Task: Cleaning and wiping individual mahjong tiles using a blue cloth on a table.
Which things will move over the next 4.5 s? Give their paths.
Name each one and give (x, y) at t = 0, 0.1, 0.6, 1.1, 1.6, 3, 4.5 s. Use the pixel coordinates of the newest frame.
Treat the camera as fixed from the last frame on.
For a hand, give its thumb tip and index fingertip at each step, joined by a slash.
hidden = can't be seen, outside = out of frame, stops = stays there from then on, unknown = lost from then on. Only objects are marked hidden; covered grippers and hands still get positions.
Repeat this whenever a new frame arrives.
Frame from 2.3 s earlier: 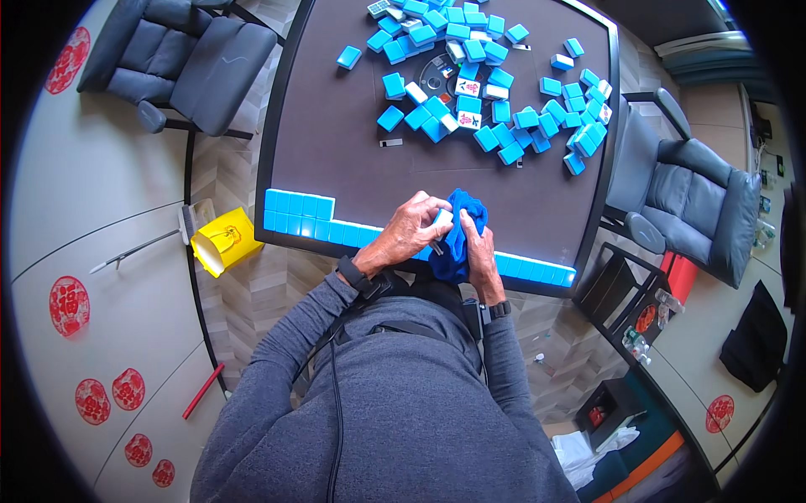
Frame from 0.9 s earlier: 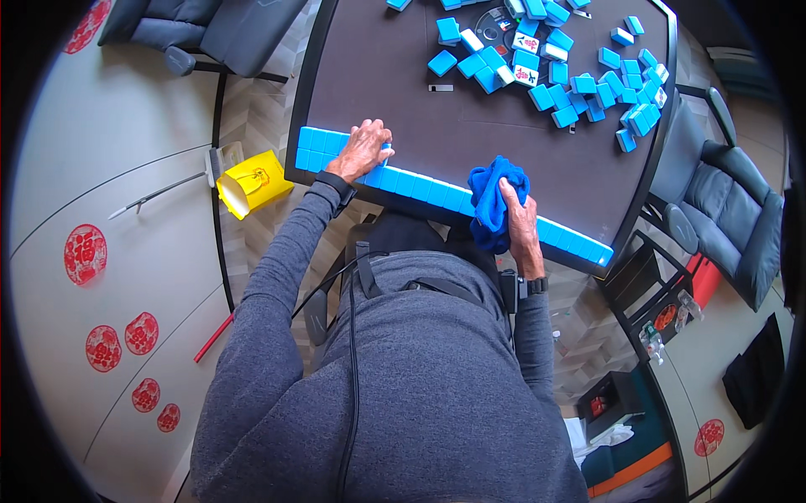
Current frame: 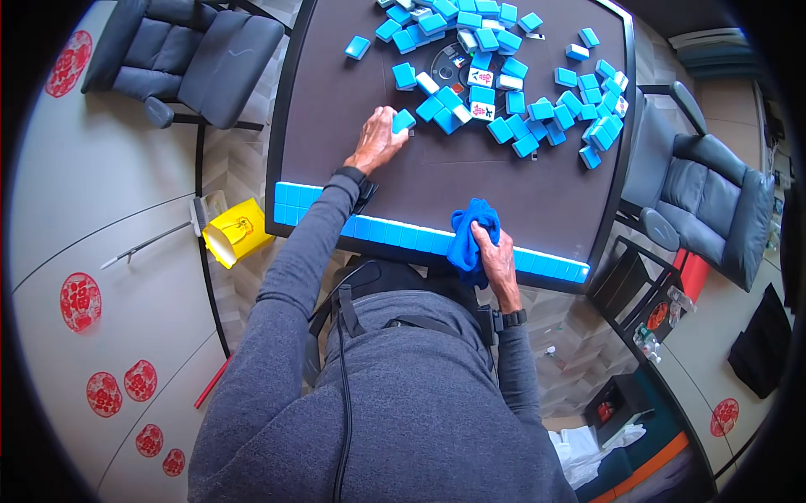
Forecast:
blue cloth: (472, 236) (471, 231) (458, 206) (478, 208) (476, 195) (473, 201) (475, 205)
blue and white mahjong tile: (402, 121) (407, 133) (431, 162) (458, 196) (457, 198) hidden (454, 196)
left hand: (405, 129)/(394, 115) (412, 142)/(401, 127) (435, 209)/(444, 192) (457, 209)/(457, 191) (462, 212)/(459, 185) (455, 211)/(453, 204) (457, 201)/(448, 194)
right hand: (476, 222)/(474, 234) (473, 220)/(474, 221) (453, 204)/(465, 199) (480, 193)/(476, 196) (473, 189)/(477, 182) (468, 196)/(475, 192) (474, 194)/(476, 194)

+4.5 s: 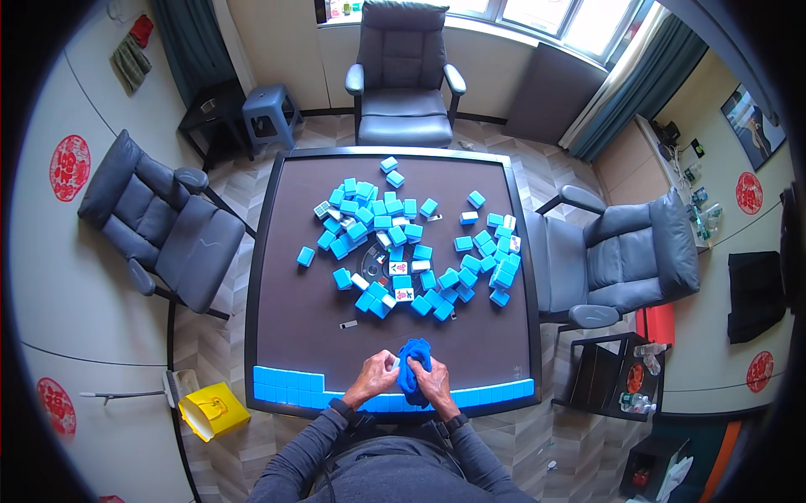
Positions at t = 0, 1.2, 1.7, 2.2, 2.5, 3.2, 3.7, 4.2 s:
blue cloth: (414, 367) (415, 370) (415, 373) (417, 373) (413, 372) (407, 371) (398, 386) (400, 389)
blue and white mahjong tile: (394, 363) (394, 364) (396, 367) (399, 372) (393, 368) (392, 357) (352, 350) (338, 368)
left hand: (399, 367)/(391, 365) (400, 371)/(398, 359) (401, 369)/(392, 358) (402, 375)/(403, 361) (401, 370)/(402, 370) (394, 356)/(393, 363) (360, 350)/(347, 345) (343, 370)/(338, 360)
right hand: (410, 359)/(414, 360) (411, 361)/(410, 359) (413, 362)/(412, 363) (416, 363)/(413, 363) (410, 364)/(411, 362) (407, 360)/(403, 366) (397, 375)/(396, 379) (399, 378)/(400, 385)

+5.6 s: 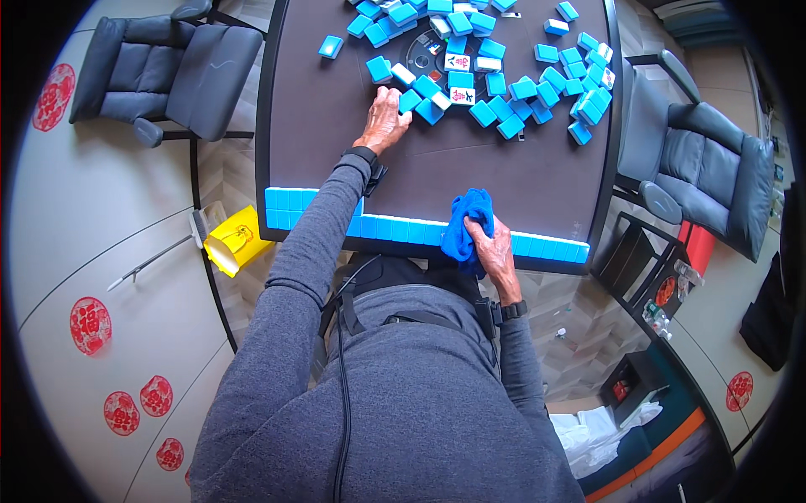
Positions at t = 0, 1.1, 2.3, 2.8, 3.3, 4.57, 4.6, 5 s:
blue cloth: (467, 229) (461, 199) (455, 195) (459, 202) (460, 200) (451, 199) stops
blue and white mahjong tile: (408, 101) (435, 189) (434, 192) (433, 191) (437, 185) (431, 183) stops
left hand: (408, 112)/(399, 95) (441, 202)/(441, 180) (439, 203)/(443, 163) (439, 193)/(440, 174) (444, 189)/(442, 179) (440, 184)/(439, 174) (440, 183)/(440, 175) (432, 182)/(437, 180)
right hand: (468, 219)/(471, 217) (462, 186)/(458, 185) (450, 194)/(457, 180) (459, 190)/(460, 181) (457, 191)/(461, 183) (446, 199)/(456, 185) stops

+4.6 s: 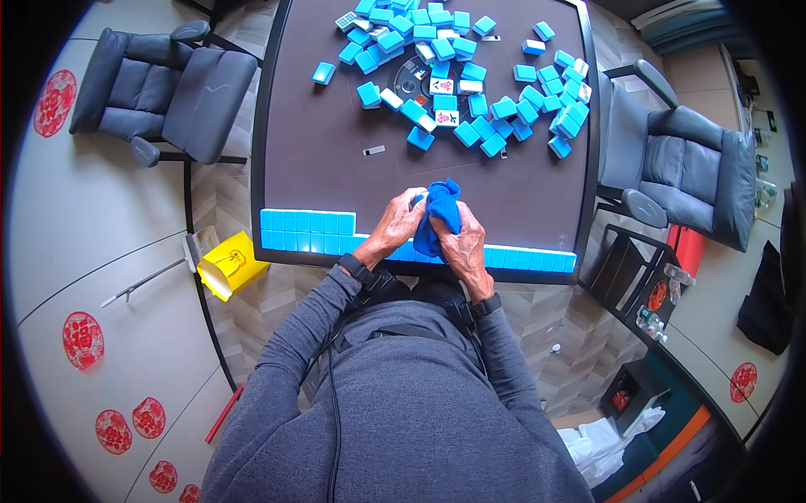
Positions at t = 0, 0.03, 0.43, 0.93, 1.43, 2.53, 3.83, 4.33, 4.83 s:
blue cloth: (438, 215) (437, 215) (433, 213) (437, 220) (436, 236) (447, 239) (435, 213) (449, 211) (451, 216)
blue and white mahjong tile: (418, 200) (417, 200) (413, 202) (417, 209) (374, 198) (362, 225) stops
blue and white mahjong tile: (421, 138) (421, 138) (421, 138) (421, 138) (421, 138) (421, 138) hidden (426, 204) (431, 194)
left hand: (427, 202)/(426, 193) (427, 201)/(427, 194) (420, 200)/(424, 199) (423, 213)/(423, 196) (380, 195)/(375, 185) (401, 192)/(387, 174) (429, 220)/(425, 195) (435, 220)/(432, 194) (437, 206)/(432, 186)
right hand: (433, 215)/(443, 202) (432, 216)/(442, 201) (429, 213)/(438, 200) (437, 212)/(434, 207) (434, 226)/(436, 220) (446, 231)/(448, 225) (434, 219)/(439, 190) (446, 203)/(447, 190) (449, 207)/(449, 198)

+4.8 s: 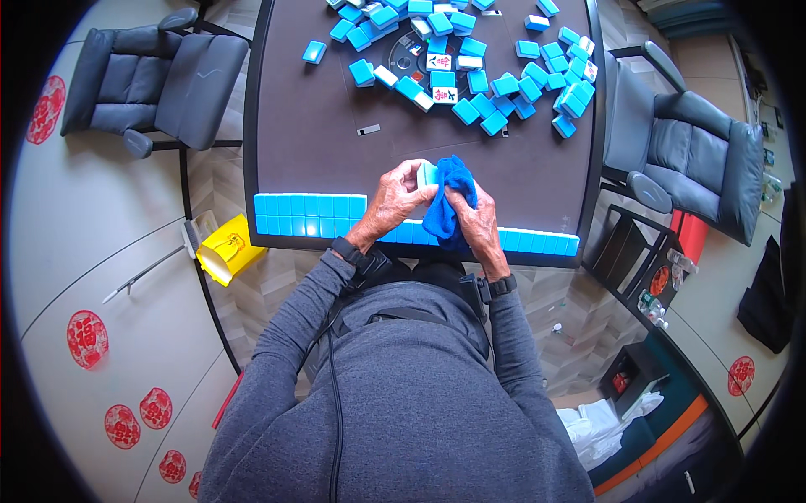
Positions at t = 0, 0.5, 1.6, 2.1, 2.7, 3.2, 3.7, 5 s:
blue cloth: (450, 197) (444, 200) (438, 200) (428, 204) (435, 209) (433, 211) (434, 215) (441, 226)
blue and white mahjong tile: (428, 176) (422, 190) (417, 199) (415, 197) (413, 195) (412, 195) (410, 186) (376, 209)
left hand: (435, 188)/(430, 167) (429, 201)/(429, 176) (423, 208)/(418, 195) (411, 205)/(408, 193) (416, 201)/(420, 187) (418, 204)/(417, 182) (416, 187)/(415, 170) (390, 195)/(380, 186)
right hand: (448, 189)/(447, 179) (442, 194)/(443, 185) (438, 201)/(442, 185) (426, 211)/(431, 190) (431, 207)/(436, 194) (431, 206)/(434, 196) (433, 202)/(431, 199) (439, 214)/(442, 217)

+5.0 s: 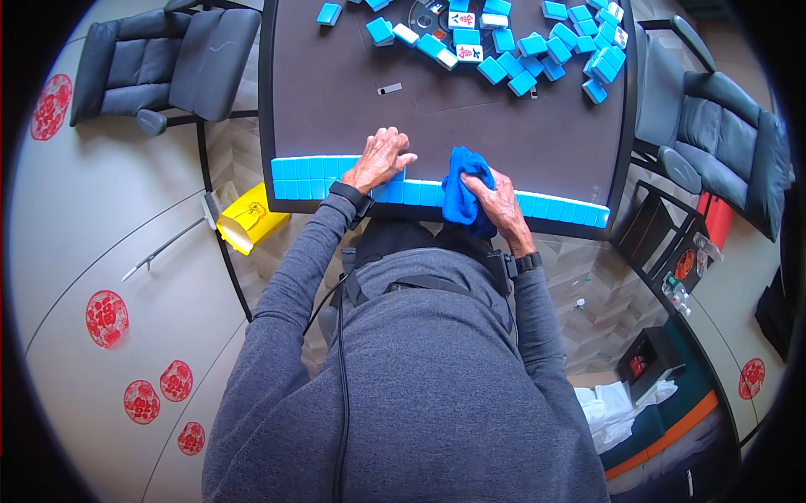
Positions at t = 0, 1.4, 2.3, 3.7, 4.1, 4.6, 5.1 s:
blue cloth: (466, 187) (461, 154) (472, 163) (469, 162) (469, 161) (474, 157) (474, 155)
blue and white mahjong tile: (446, 59) (458, 116) (451, 139) stops
left hand: (412, 157)/(401, 147) (453, 119)/(454, 112) (456, 141)/(457, 130) (452, 150)/(456, 135) (451, 147)/(459, 132) (459, 155)/(461, 134) (457, 156)/(461, 136)
right hand: (464, 174)/(467, 179) (458, 148)/(469, 140) (472, 151)/(474, 146) (465, 157)/(469, 144) (467, 154)/(469, 142) (470, 147)/(474, 142) (475, 145)/(478, 141)

